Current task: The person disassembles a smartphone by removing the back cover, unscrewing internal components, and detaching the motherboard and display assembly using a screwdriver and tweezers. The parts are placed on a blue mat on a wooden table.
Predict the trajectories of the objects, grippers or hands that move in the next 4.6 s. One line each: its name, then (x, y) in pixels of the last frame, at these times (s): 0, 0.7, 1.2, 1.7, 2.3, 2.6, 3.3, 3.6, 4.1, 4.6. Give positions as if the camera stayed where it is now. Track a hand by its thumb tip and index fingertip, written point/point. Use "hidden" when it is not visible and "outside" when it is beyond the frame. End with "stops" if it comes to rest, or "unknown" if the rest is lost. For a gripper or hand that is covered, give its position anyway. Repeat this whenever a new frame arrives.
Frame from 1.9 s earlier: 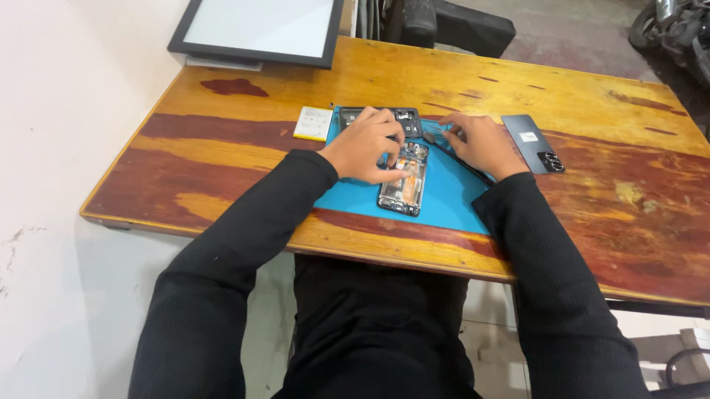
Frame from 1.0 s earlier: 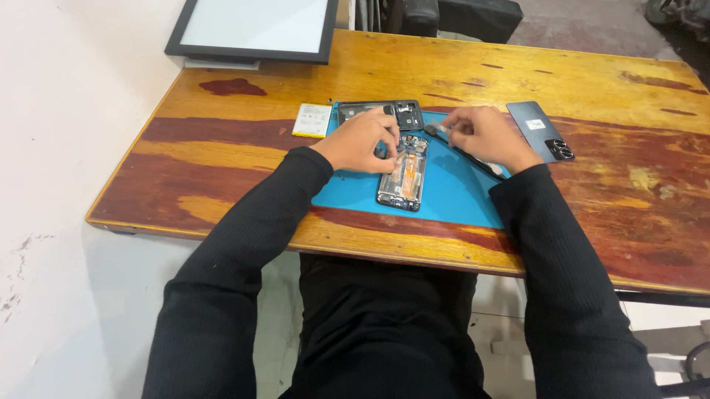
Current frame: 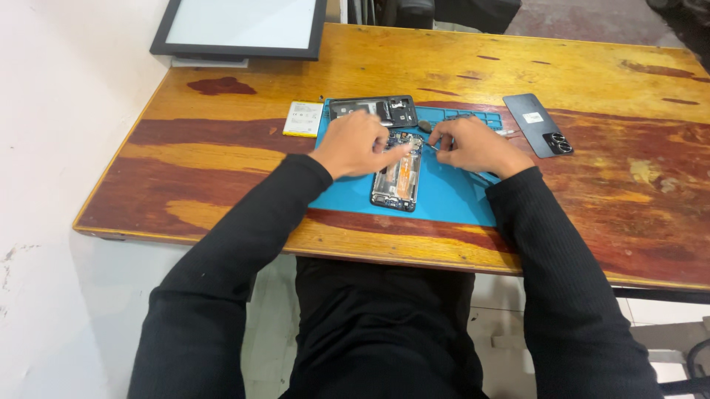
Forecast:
phone display assembly: (397, 173) (389, 154) (393, 121) (408, 133) (406, 138) (402, 162) (396, 176) stops
phone motherboard: (406, 143) hidden hidden (395, 110) (395, 119) (396, 133) (412, 156) (409, 156) (409, 162) (404, 168)
silver metal pry tool: (458, 165) (469, 162) (458, 168) (455, 165) (458, 167) (458, 167) (458, 167) (456, 162) (453, 161) (445, 126)
left hand: (406, 154)/(372, 154) (395, 155)/(370, 160) (375, 105)/(402, 125) (407, 150)/(403, 137) (401, 170)/(391, 128) (392, 186)/(393, 149) (414, 156)/(403, 151) (406, 156)/(392, 154) (406, 165)/(412, 137) (393, 172)/(401, 147)
right hand: (441, 157)/(433, 143) (446, 142)/(442, 129) (435, 155)/(426, 142) (434, 156)/(425, 145) (450, 108)/(448, 98) (401, 160)/(404, 124) (420, 153)/(432, 155) (454, 164)/(461, 159) (445, 168)/(451, 158) (463, 133)/(448, 108)

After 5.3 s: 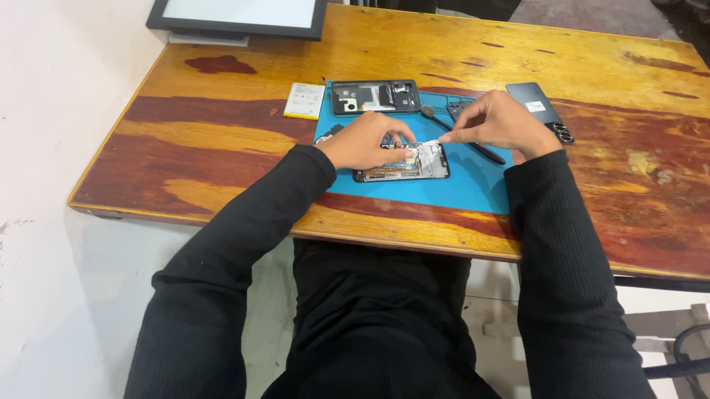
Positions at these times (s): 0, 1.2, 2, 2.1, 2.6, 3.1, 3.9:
phone motherboard: (398, 154) (399, 155) (400, 156) (400, 157) (400, 140) (391, 117) (385, 114)
silver metal pry tool: (457, 135) (449, 141) (441, 141) (441, 141) (462, 121) (464, 133) (469, 152)
left hand: (410, 156)/(414, 142) (410, 158)/(416, 143) (411, 158)/(414, 139) (412, 158)/(415, 138) (409, 142)/(409, 129) (397, 103)/(397, 91) (393, 108)/(394, 106)
right hand: (449, 144)/(458, 140) (440, 148)/(438, 145) (424, 151)/(426, 153) (426, 151)/(427, 154) (443, 129)/(451, 131) (468, 128)/(471, 125) (466, 136)/(466, 124)

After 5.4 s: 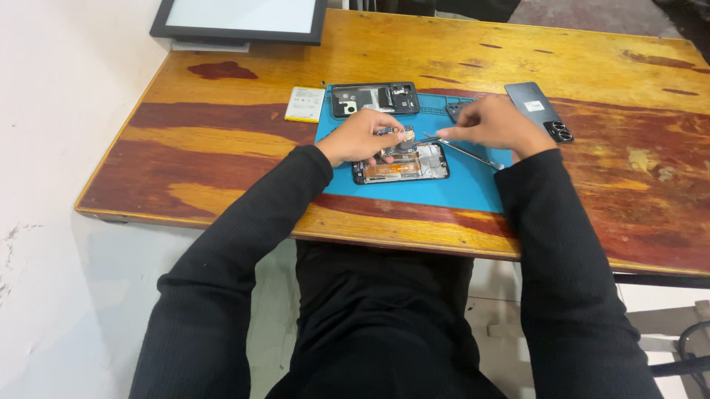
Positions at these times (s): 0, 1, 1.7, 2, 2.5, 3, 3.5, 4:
black cleaning brush: (449, 135) (431, 134) (452, 133) (437, 139) (438, 131) (444, 127) (449, 126) (451, 119)
left hand: (403, 136)/(406, 135) (402, 135)/(405, 136) (399, 133)/(404, 133) (403, 130)/(407, 138) (400, 108)/(402, 129) (404, 117)/(406, 131) (403, 113)/(406, 133) (401, 148)/(407, 122)
right hand: (442, 139)/(467, 139) (425, 140)/(447, 140) (455, 134)/(480, 128) (433, 143)/(456, 141) (432, 133)/(456, 135) (440, 127)/(462, 129) (447, 126)/(464, 134) (453, 118)/(472, 124)

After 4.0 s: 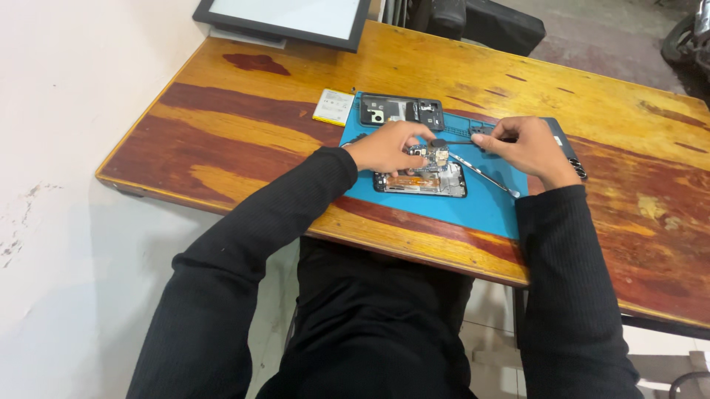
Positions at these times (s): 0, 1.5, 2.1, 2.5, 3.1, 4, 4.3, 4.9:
black cleaning brush: (478, 142) (484, 143) (470, 146) (482, 145) (473, 147) (477, 146) (472, 159) (461, 160)
left hand: (425, 163)/(432, 140) (422, 164)/(426, 153) (423, 166)/(428, 154) (431, 167)/(436, 149) (423, 166)/(429, 151) stops
right hand: (477, 142)/(494, 149) (487, 144)/(504, 151) (471, 148)/(483, 152) (485, 146)/(501, 146) (476, 149)/(494, 154) (475, 148)/(495, 155) (473, 163)/(494, 161) (463, 163)/(483, 163)

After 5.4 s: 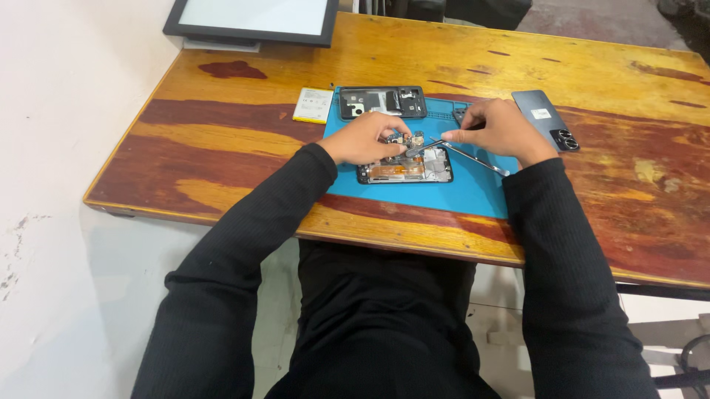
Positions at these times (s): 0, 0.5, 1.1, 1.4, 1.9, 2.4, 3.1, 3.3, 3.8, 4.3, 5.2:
left hand: (401, 150)/(408, 138) (400, 153)/(409, 138) (400, 153)/(410, 138) (398, 154)/(408, 140) (398, 153)/(408, 139) (399, 131)/(410, 136) (406, 119)/(409, 136) stops
right hand: (449, 140)/(469, 136) (449, 142)/(469, 138) (448, 140)/(469, 138) (449, 136)/(469, 136) (446, 142)/(468, 142) (446, 132)/(468, 137) (439, 136)/(463, 139) (438, 130)/(461, 138) (436, 147)/(458, 146) (436, 142)/(458, 144) (448, 140)/(468, 135)

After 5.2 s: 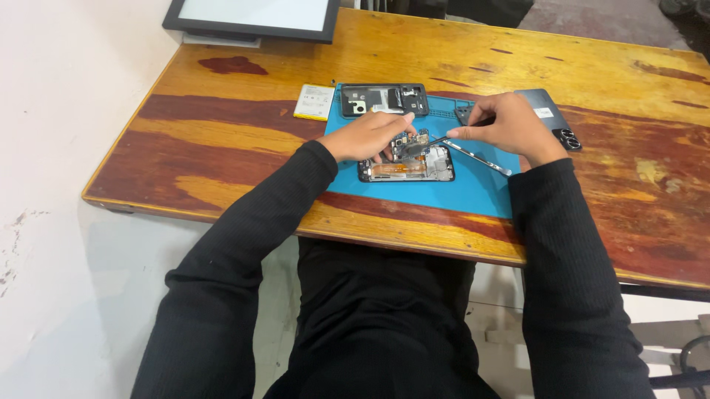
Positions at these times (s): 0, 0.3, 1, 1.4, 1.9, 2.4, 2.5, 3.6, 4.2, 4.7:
left hand: (410, 117)/(412, 135) (408, 118)/(413, 135) (408, 119)/(413, 132) (406, 147)/(411, 139) (403, 157)/(411, 139) (405, 150)/(414, 136) (405, 150)/(413, 137) (403, 156)/(410, 141) stops
right hand: (452, 138)/(472, 133) (442, 146)/(465, 141) (463, 131)/(486, 131) (450, 145)/(471, 141) (450, 148)/(470, 144) (449, 145)/(472, 139) (460, 141)/(481, 136) (458, 125)/(478, 127) stops

